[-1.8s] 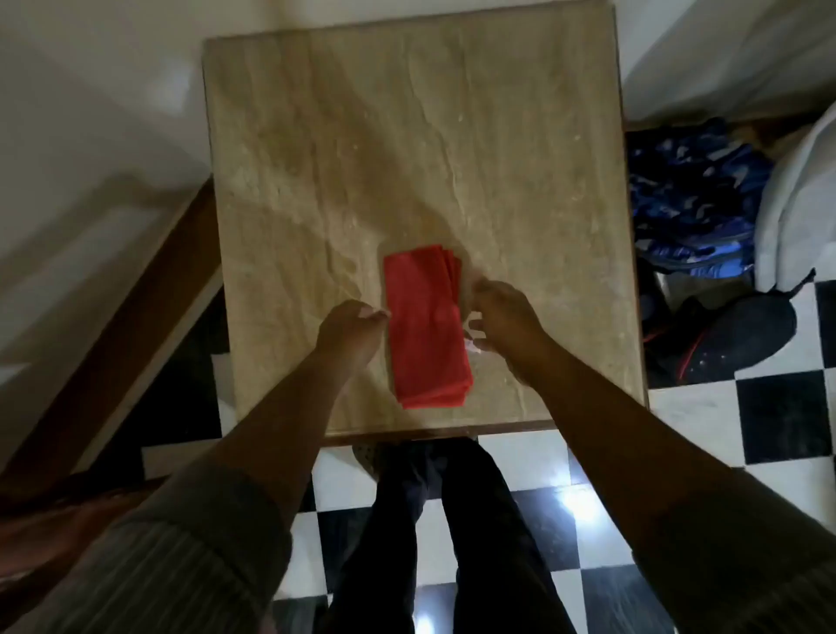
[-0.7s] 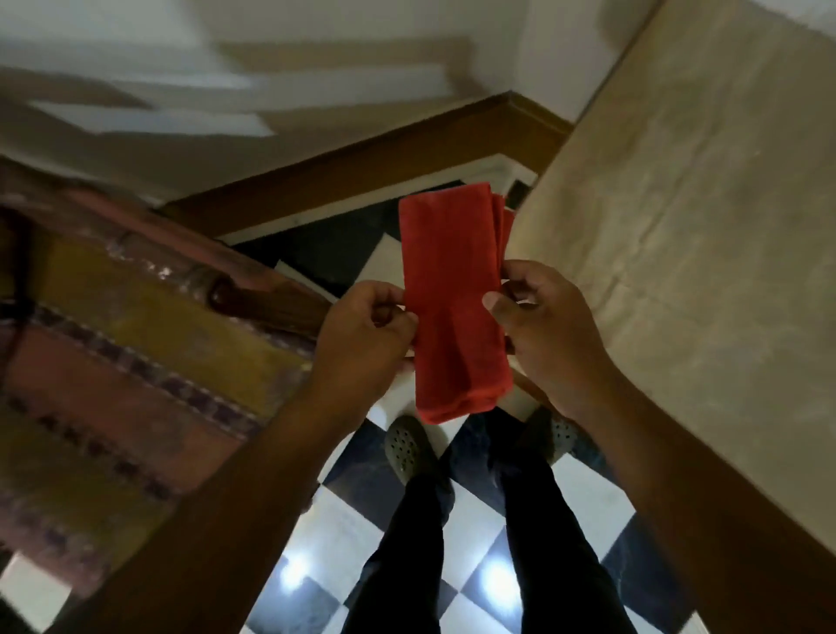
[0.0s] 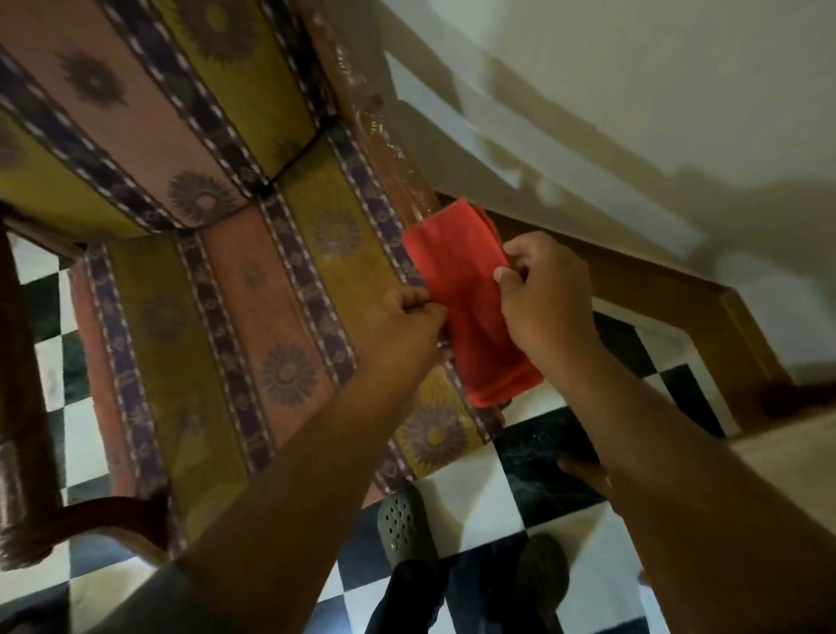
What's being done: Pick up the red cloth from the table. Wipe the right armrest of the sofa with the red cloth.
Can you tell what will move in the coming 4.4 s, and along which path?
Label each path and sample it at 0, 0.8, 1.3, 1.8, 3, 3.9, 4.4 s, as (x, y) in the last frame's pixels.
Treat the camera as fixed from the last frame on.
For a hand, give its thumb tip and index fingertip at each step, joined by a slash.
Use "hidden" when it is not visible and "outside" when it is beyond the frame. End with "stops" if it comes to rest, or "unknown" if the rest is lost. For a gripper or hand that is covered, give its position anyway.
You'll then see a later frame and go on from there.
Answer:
folded red cloth: (470, 301) (442, 281) (437, 264) (425, 237) (400, 196) (357, 107) (347, 87)
left hand: (437, 309)/(440, 298) (394, 325)/(380, 266) (393, 325)/(372, 265) (393, 326)/(371, 266) (371, 307)/(359, 242) (343, 261)/(322, 206) (342, 259)/(322, 205)
right hand: (499, 263)/(500, 247) (411, 281)/(432, 213) (415, 262)/(420, 198) (400, 228)/(413, 165) (375, 187)/(377, 130) (322, 108)/(320, 39) (307, 83)/(304, 17)

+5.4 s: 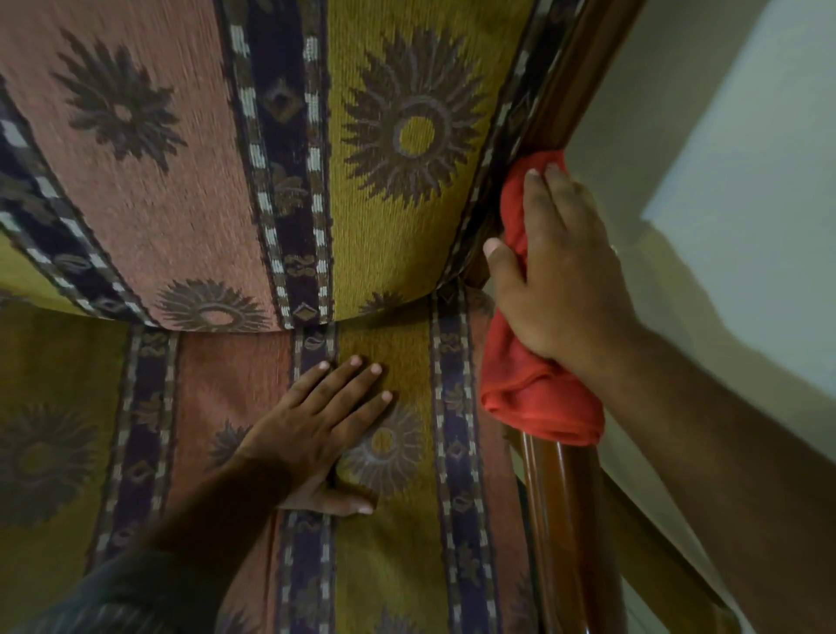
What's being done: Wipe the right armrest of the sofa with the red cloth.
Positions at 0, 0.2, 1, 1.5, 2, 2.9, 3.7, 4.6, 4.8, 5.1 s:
folded red cloth: (538, 303) (543, 337) (546, 320) (551, 328) (557, 408) (562, 422) outside (576, 559) (571, 534) (550, 362)
left hand: (377, 508)/(380, 391) (376, 507)/(380, 392) (373, 507)/(377, 395) (372, 501)/(375, 392) (374, 499)/(376, 385) (376, 504)/(381, 387) (376, 542)/(381, 418) (378, 540)/(377, 415) (380, 546)/(378, 418) (380, 539)/(378, 415)
right hand: (492, 239)/(537, 171) (502, 282)/(549, 212) (490, 251)/(525, 195) (485, 277)/(518, 194) (501, 349)/(527, 269) (503, 361)/(536, 281) (526, 567)/(543, 454) (526, 492)/(545, 385) (526, 451)/(540, 353) (543, 265)/(584, 203)

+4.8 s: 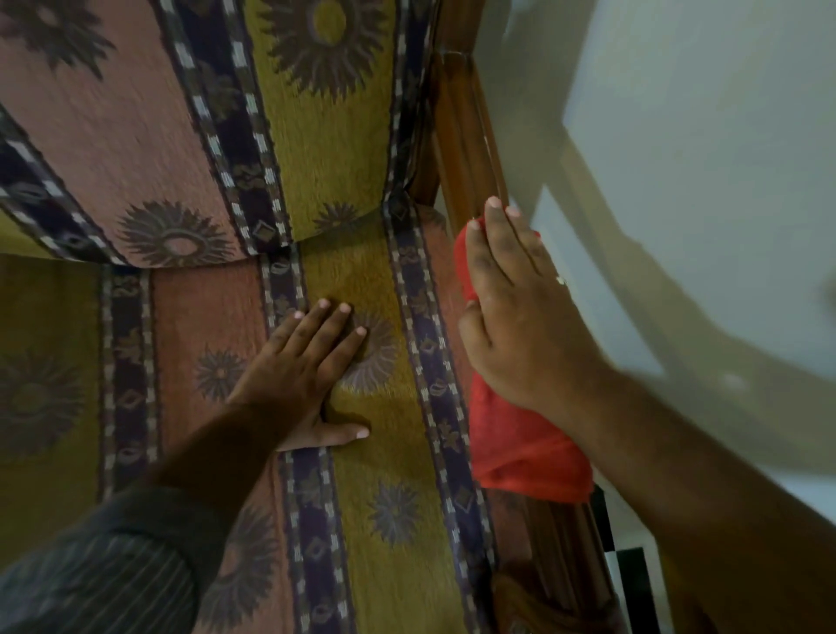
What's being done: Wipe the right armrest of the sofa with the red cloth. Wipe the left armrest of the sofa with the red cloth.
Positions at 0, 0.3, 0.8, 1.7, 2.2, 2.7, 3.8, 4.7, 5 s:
folded red cloth: (516, 362) (490, 239) (502, 276) (511, 321) (533, 419) (528, 453) outside outside outside
left hand: (368, 431)/(352, 331) (368, 427)/(352, 329) (369, 426)/(350, 331) (369, 426)/(351, 327) (369, 423)/(345, 327) (481, 389)/(487, 430) outside outside outside
right hand: (469, 297)/(476, 223) (468, 144)/(497, 85) (465, 190)/(469, 141) (460, 269)/(468, 186) (484, 383)/(487, 291) (583, 361)/(575, 361) outside outside/(23, 465) outside/(20, 466)

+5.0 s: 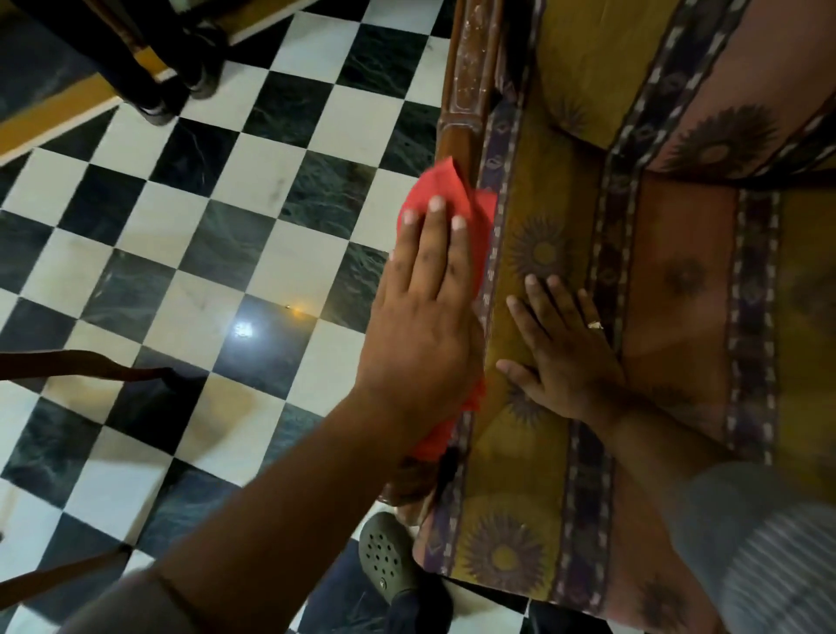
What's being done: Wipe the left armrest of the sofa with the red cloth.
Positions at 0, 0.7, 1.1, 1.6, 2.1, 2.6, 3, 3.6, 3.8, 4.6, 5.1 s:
folded red cloth: (439, 311) (454, 244) (445, 281) (457, 186) (451, 249) (477, 111) (476, 122) (480, 64) (480, 52) (476, 46) (473, 45)
left hand: (475, 298)/(449, 223) (500, 212)/(481, 136) (488, 273)/(473, 190) (494, 177)/(477, 92) (486, 236)/(469, 162) (524, 83)/outside (520, 110)/(507, 12) (542, 40)/outside (545, 52)/outside (535, 29)/outside (554, 33)/outside
right hand: (500, 361)/(516, 299) (499, 362)/(518, 296) (501, 361)/(520, 297) (501, 360)/(519, 295) (501, 290)/(520, 222) (503, 268)/(527, 202) stops

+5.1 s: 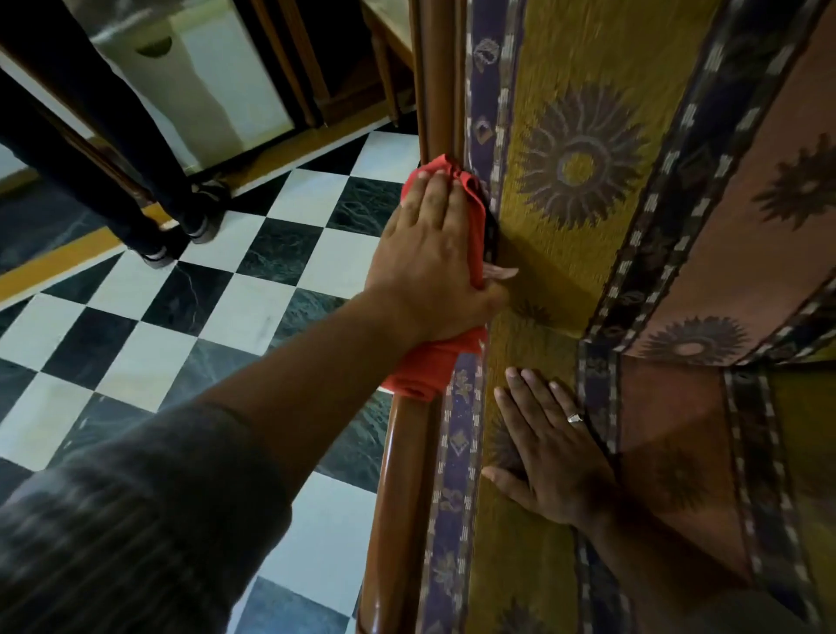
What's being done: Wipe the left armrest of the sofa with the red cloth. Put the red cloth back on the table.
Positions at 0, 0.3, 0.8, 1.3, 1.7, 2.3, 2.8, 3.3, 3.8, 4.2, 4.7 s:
folded red cloth: (438, 280) (445, 299) (444, 308) (443, 329) (430, 381) outside outside outside hidden hidden hidden
left hand: (514, 277)/(453, 176) (516, 303)/(451, 201) (515, 319)/(454, 212) (509, 351)/(467, 237) (480, 388)/(455, 283) outside/(446, 612) outside outside unknown
right hand: (485, 466)/(505, 386) (489, 467)/(509, 389) (491, 468)/(510, 389) (490, 474)/(510, 391) (491, 483)/(513, 395) (495, 583)/(519, 487) outside outside unknown

